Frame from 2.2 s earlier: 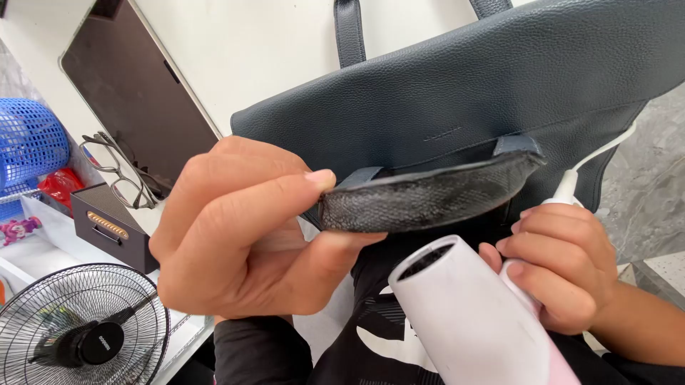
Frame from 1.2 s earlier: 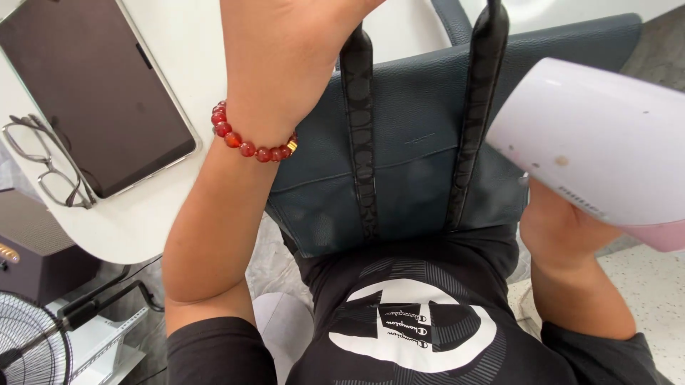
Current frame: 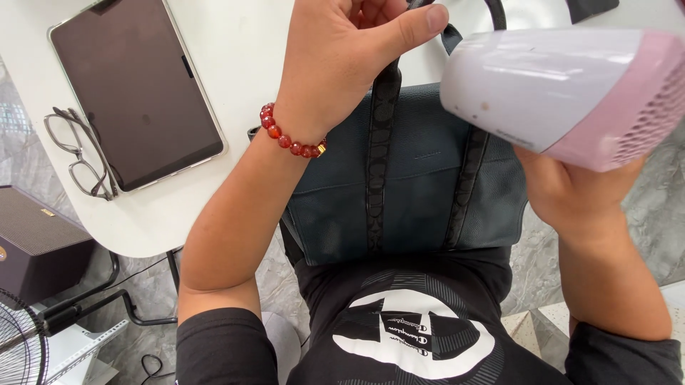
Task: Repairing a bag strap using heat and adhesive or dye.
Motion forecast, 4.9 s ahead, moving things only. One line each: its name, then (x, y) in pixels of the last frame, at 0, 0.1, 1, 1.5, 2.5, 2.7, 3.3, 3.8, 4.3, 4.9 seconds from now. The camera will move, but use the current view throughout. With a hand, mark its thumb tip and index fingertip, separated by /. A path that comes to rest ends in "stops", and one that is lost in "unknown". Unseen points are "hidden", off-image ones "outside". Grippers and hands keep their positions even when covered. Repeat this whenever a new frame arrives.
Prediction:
dark blue leather bag: (412, 171) (414, 170) (427, 162) (430, 153) (418, 158) (396, 140) (287, 127) (279, 148) (266, 123) (460, 19)
white and pink hair dryer: (562, 96) (560, 108) (670, 130) (527, 213) (522, 269) (511, 271) (517, 261) (524, 259) (574, 250) (666, 233)
left hand: (433, 22)/(410, 27) (432, 25)/(404, 37) (451, 21)/(416, 29) (448, 15)/(408, 30) (474, 74)/(413, 85) (471, 78)/(408, 91) (427, 61)/(385, 71) (395, 76)/(364, 96) (403, 69)/(361, 90) (530, 42)/(446, 35)
right hand: (514, 127)/(540, 84) (508, 131)/(540, 89) (617, 145)/(633, 118) (517, 208)/(531, 183) (494, 219)/(515, 204) (489, 220)/(509, 206) (488, 236)/(496, 219) (511, 207)/(513, 192) (516, 201)/(515, 189) outside/(649, 167)

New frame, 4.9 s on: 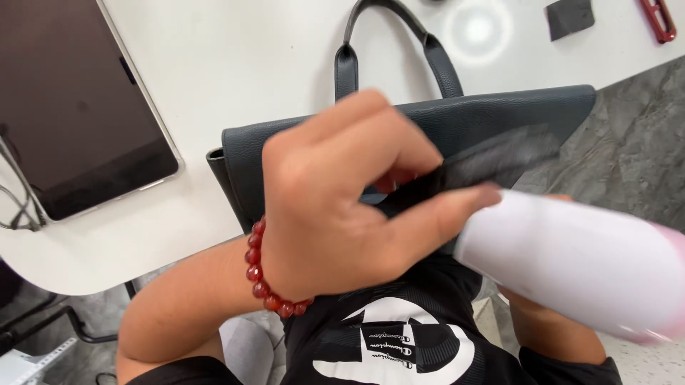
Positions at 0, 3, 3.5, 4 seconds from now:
dark blue leather bag: (428, 160) (382, 170) (393, 172) (388, 174)
white and pink hair dryer: (578, 265) (550, 243) (536, 264) (519, 292)
left hand: (489, 195)/(417, 177) (399, 315)/(404, 324) (403, 321)/(408, 329) (409, 339)/(405, 337)
right hand: (595, 235)/(569, 206) (463, 87)/(465, 79) unknown

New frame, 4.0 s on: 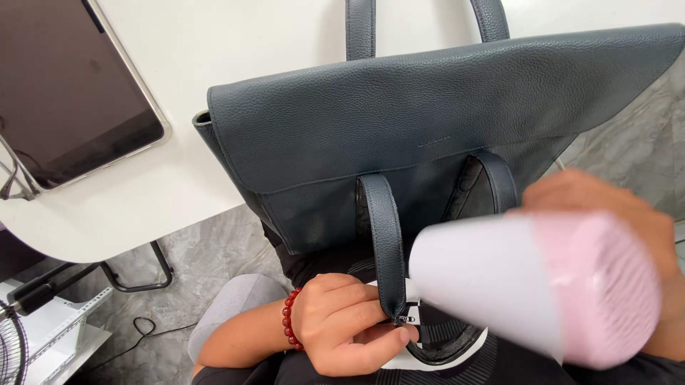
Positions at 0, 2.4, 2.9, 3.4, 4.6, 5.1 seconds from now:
dark blue leather bag: (401, 150) (412, 151) (419, 147) (429, 137) (423, 145) (414, 139)
white and pink hair dryer: (535, 283) (549, 265) hidden hidden (530, 322) (513, 220)
left hand: (411, 326)/(407, 326) (402, 265)/(395, 262) (391, 261)/(402, 255) (392, 256)/(404, 259) (384, 255)/(395, 257) (376, 279)/(394, 251)
right hand: (562, 223)/(556, 184) (610, 222)/(599, 201) unknown

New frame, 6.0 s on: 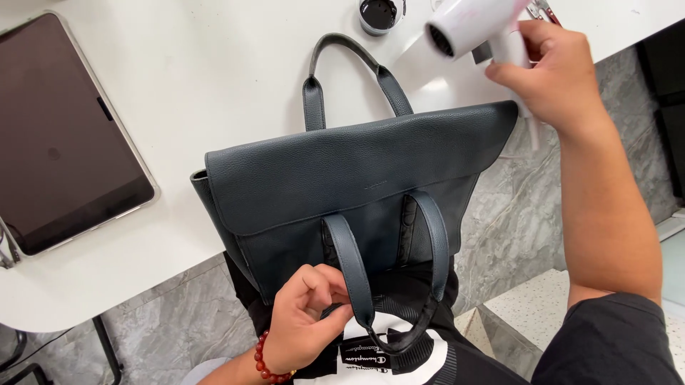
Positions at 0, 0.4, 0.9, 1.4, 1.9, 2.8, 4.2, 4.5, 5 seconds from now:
dark blue leather bag: (353, 192) (355, 197) (355, 193) (340, 186) (327, 182) (321, 188) (340, 189) (342, 189) (332, 188)
white and pink hair dryer: (484, 21) (453, 32) (480, 67) (464, 101) stops
gray and yellow sandpaper piece: (483, 51) (493, 54) (506, 56) (552, 166) (448, 207) (435, 200) (451, 225) (453, 223) (439, 197)
left hand: (348, 309)/(329, 299) (358, 296)/(331, 304) (351, 258)/(345, 247) (347, 232)/(342, 221) (342, 231)/(339, 214) (351, 220)/(326, 205) (357, 204)/(335, 195) (359, 206)/(337, 194) (351, 224)/(338, 214)
right hand: (496, 70)/(505, 36) (482, 60)/(487, 26) (513, 66)/(505, 57) (577, 148)/(577, 136) (438, 217)/(448, 201) (442, 195)/(443, 192) (458, 214)/(448, 202) (458, 211)/(447, 203) (444, 201)/(446, 194)

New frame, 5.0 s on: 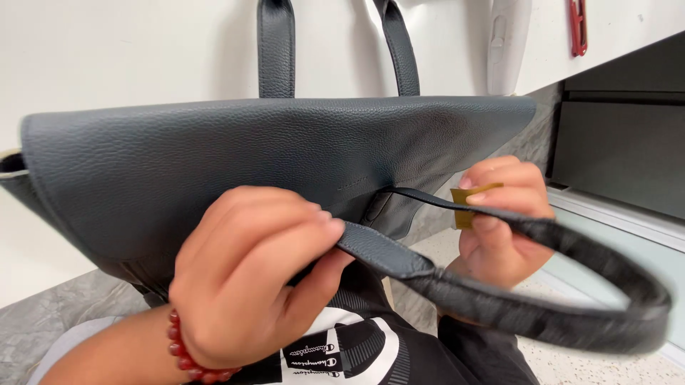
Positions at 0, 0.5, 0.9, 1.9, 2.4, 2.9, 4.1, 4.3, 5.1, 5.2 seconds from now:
gray and yellow sandpaper piece: (467, 205) (458, 251) (493, 266) (423, 292) (426, 294) (429, 288) (464, 267) (470, 279) (439, 292) (427, 299)
left hand: (339, 251)/(326, 246) (418, 250)/(440, 225) (425, 252)/(434, 238) (426, 255)/(424, 240) (425, 256)/(422, 246) (427, 254)/(425, 246) (408, 267)/(430, 229) (410, 270)/(425, 249) (417, 273)/(425, 264) (415, 273)/(422, 264)
right hand: (481, 217)/(474, 200) (441, 262)/(457, 259) (489, 277)/(512, 261) (425, 284)/(423, 273) (426, 296)/(420, 294) (427, 293)/(421, 294) (467, 269)/(462, 268) (470, 272)/(474, 272) (434, 288)/(442, 270) (432, 305)/(430, 279)

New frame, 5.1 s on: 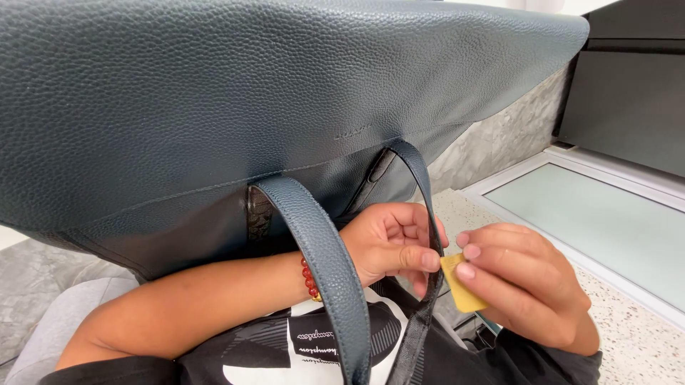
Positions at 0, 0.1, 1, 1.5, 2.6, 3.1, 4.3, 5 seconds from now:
gray and yellow sandpaper piece: (462, 282) (447, 290) (448, 286) (436, 322) (446, 286) (442, 280) (444, 319) (446, 287)
left hand: (432, 256)/(441, 244) (431, 256)/(438, 245) (426, 268)/(426, 258) (425, 266)/(424, 256) (423, 276)/(428, 251) (422, 276)/(428, 254) stops
right hand: (454, 276)/(467, 258) (451, 296)/(452, 268) (436, 293)/(439, 292) (437, 289)/(446, 278) (435, 272)/(448, 267) (426, 295)/(443, 280) (431, 305)/(445, 296) (432, 289)/(439, 288)

